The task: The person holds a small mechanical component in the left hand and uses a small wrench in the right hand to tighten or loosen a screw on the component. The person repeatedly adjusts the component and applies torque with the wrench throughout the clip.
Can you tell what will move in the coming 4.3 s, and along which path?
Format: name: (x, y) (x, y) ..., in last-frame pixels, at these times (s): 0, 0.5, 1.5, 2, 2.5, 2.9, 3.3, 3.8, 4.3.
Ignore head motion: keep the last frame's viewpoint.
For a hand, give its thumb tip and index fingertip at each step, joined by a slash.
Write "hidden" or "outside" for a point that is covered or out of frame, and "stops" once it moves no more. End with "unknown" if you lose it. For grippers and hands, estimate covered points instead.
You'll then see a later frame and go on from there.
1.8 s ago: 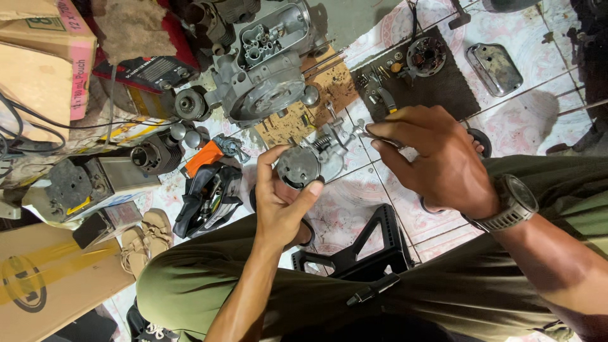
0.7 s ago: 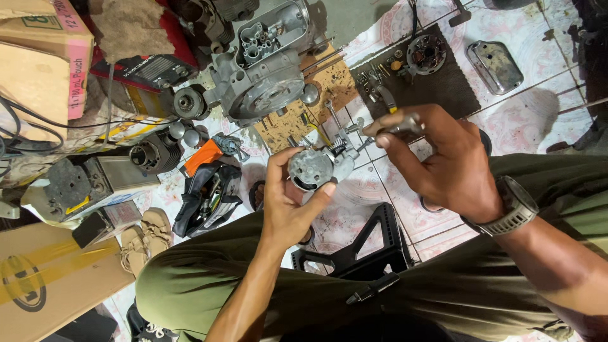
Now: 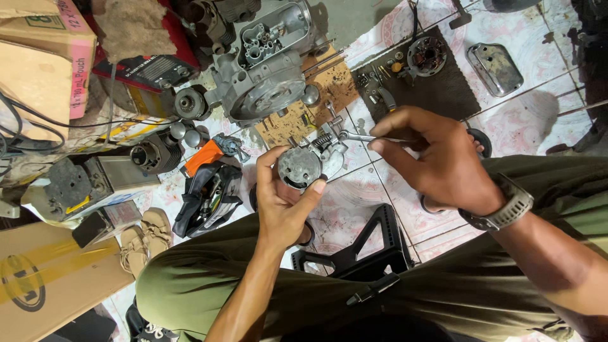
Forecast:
small gray metal carburetor: (307, 164) (313, 165) (351, 138) (346, 142) (343, 135) (340, 132) (338, 131) (335, 132) (333, 134)
small silver combination wrench: (371, 139) (366, 140) (441, 114) (422, 103) hidden hidden hidden hidden hidden
yellow and gray utility knife: (387, 99) (387, 99) (387, 99) (387, 99) (387, 99) (394, 89) (391, 84) stops
left hand: (320, 183)/(288, 151) (326, 185)/(296, 151) (362, 159)/(332, 126) (359, 159)/(329, 129) (354, 152)/(327, 126) (351, 149)/(325, 123) (345, 150)/(321, 125) stops
right hand: (375, 145)/(376, 138) (377, 153)/(363, 140) (436, 95)/(428, 112) (422, 96)/(410, 106) (404, 98)/(397, 104) (390, 105)/(387, 106) (384, 106)/(387, 102) (386, 104)/(388, 103) (395, 103)/(392, 98)

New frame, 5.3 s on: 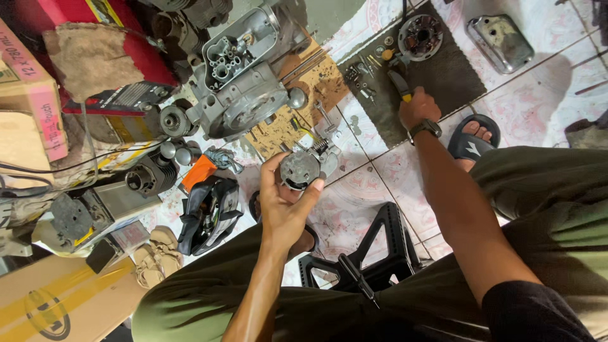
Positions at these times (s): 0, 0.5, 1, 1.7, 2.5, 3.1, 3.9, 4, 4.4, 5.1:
small gray metal carburetor: (306, 167) (302, 177) (303, 190) (313, 190) (312, 187) (325, 195) (317, 194) (317, 197) (307, 194) (325, 194)
small silver combination wrench: hidden (369, 97) (406, 152) (374, 180) (361, 174) (372, 173) (363, 168) (362, 167) (393, 151) (401, 168)
yellow and gray utility knife: (401, 86) (410, 163) stops
left hand: (319, 186)/(287, 157) (319, 195)/(289, 163) (327, 200)/(288, 171) (335, 200)/(295, 179) (338, 192)/(292, 178) (345, 203)/(309, 193) (336, 206)/(303, 177) (339, 213)/(307, 181) (324, 205)/(290, 177) (335, 208)/(306, 185)
right hand: (405, 103)/(415, 98) (366, 98)/(363, 95) (433, 140)/(416, 131) (384, 186)/(380, 178) (372, 190)/(365, 167) (379, 173)/(375, 205) (371, 177)/(357, 171) (368, 174)/(358, 168) (386, 161)/(379, 152) (387, 173)/(396, 164)

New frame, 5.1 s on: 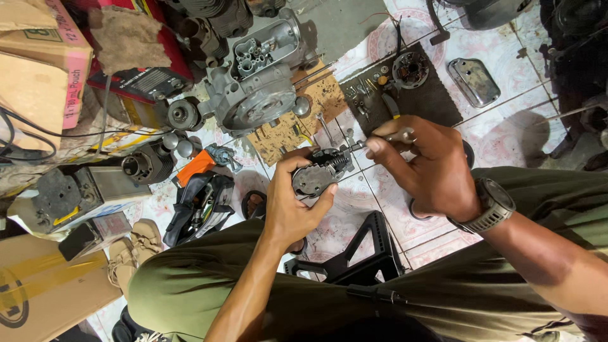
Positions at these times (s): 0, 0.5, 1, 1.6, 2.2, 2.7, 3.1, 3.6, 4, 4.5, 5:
small gray metal carburetor: (319, 175) (313, 175) (306, 169) (315, 169) (320, 171) (317, 169) (307, 164) (304, 162) (296, 160) (311, 165) (305, 161)
small silver combination wrench: (385, 140) (382, 154) (355, 159) (396, 126) (390, 127) (392, 136) (358, 181) (360, 176) (394, 134) (393, 130) (367, 180)
left hand: (328, 188)/(302, 166) (327, 186)/(298, 156) (308, 179)/(297, 153) (328, 188)/(300, 143) (326, 191)/(304, 144) (328, 188)/(302, 142) (313, 180)/(284, 135) (302, 178)/(274, 139) (299, 179)/(268, 139) (316, 184)/(288, 141) (307, 180)/(278, 136)
right hand: (373, 143)/(380, 137) (369, 159)/(365, 150) (410, 225)/(354, 168) (393, 128)/(377, 136) (390, 119)/(384, 150) (388, 143)/(369, 146) (361, 184)/(351, 184) (357, 189)/(357, 181) (393, 137)/(382, 164) (399, 114)/(390, 156) (369, 195)/(359, 186)

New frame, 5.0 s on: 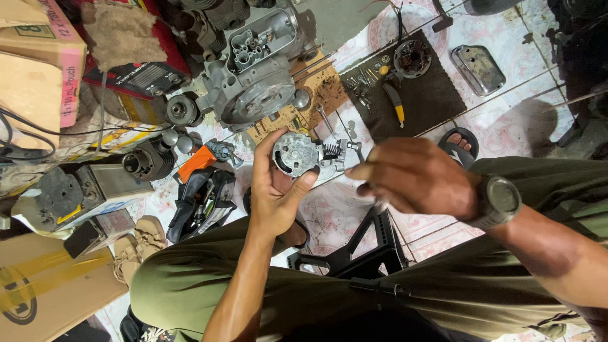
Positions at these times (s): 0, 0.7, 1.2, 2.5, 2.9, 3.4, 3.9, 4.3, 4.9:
small gray metal carburetor: (303, 155) (292, 150) (306, 157) stops
small silver combination wrench: (367, 173) (357, 171) (392, 122) (355, 179) (397, 128) (392, 125) (392, 137) (356, 181) (395, 126)
right hand: (369, 189)/(358, 179) (358, 183)/(356, 179) (392, 113)/(377, 133) (356, 181)/(358, 190) (396, 130)/(377, 135) (397, 113)/(377, 130) (391, 145)/(374, 145) (353, 190)/(357, 193) (401, 114)/(383, 139)

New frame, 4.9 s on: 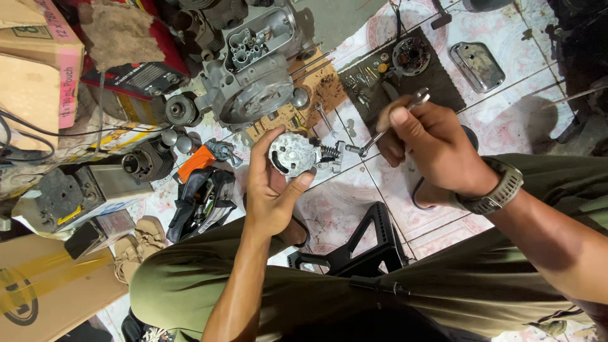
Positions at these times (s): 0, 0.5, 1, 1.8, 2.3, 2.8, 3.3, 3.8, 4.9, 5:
small silver combination wrench: (392, 123) (390, 122) (355, 179) (391, 125) (389, 121) (387, 121) (367, 174) (351, 175) (389, 121) (390, 122)
right hand: (398, 111)/(381, 137) (390, 101)/(396, 138) (355, 195)/(353, 192) (394, 111)/(379, 130) (396, 101)/(387, 126) (393, 101)/(391, 132) (368, 189)/(364, 189) (350, 186)/(351, 186) (396, 98)/(383, 129) (397, 106)/(376, 124)

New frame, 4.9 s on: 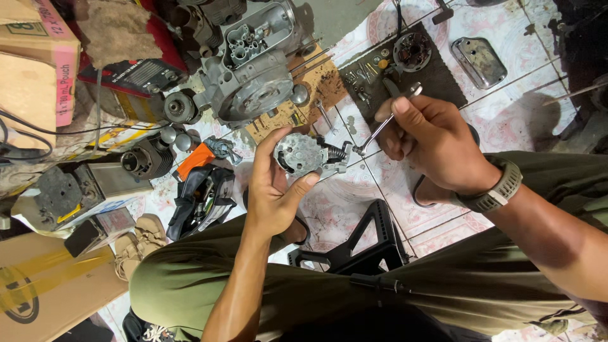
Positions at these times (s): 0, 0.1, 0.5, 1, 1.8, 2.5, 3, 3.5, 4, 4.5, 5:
small gray metal carburetor: (306, 156) (306, 156) (297, 148) (288, 145) (302, 153) (298, 148) (288, 144) (300, 150) (304, 153) (299, 148) (293, 147)
small silver combination wrench: (389, 119) (390, 120) (361, 170) (355, 170) (389, 118) (350, 176) (353, 173) (389, 123) (388, 120) (359, 174) (356, 175)
left hand: (308, 175)/(278, 129) (307, 174)/(278, 128) (299, 166)/(268, 122) (291, 161)/(257, 119) (301, 171)/(273, 125) (300, 166)/(268, 121) (289, 160)/(255, 117) (300, 168)/(269, 121) (303, 172)/(274, 124) (301, 168)/(269, 123) (295, 164)/(261, 120)
right hand: (397, 96)/(383, 126) (397, 104)/(376, 122) (359, 190)/(352, 191) (359, 177)/(350, 178) (400, 94)/(391, 126) (359, 187)/(337, 190) (355, 186)/(351, 185) (398, 106)/(383, 132) (401, 95)/(393, 127) (358, 193)/(349, 192) (350, 194)/(358, 190)

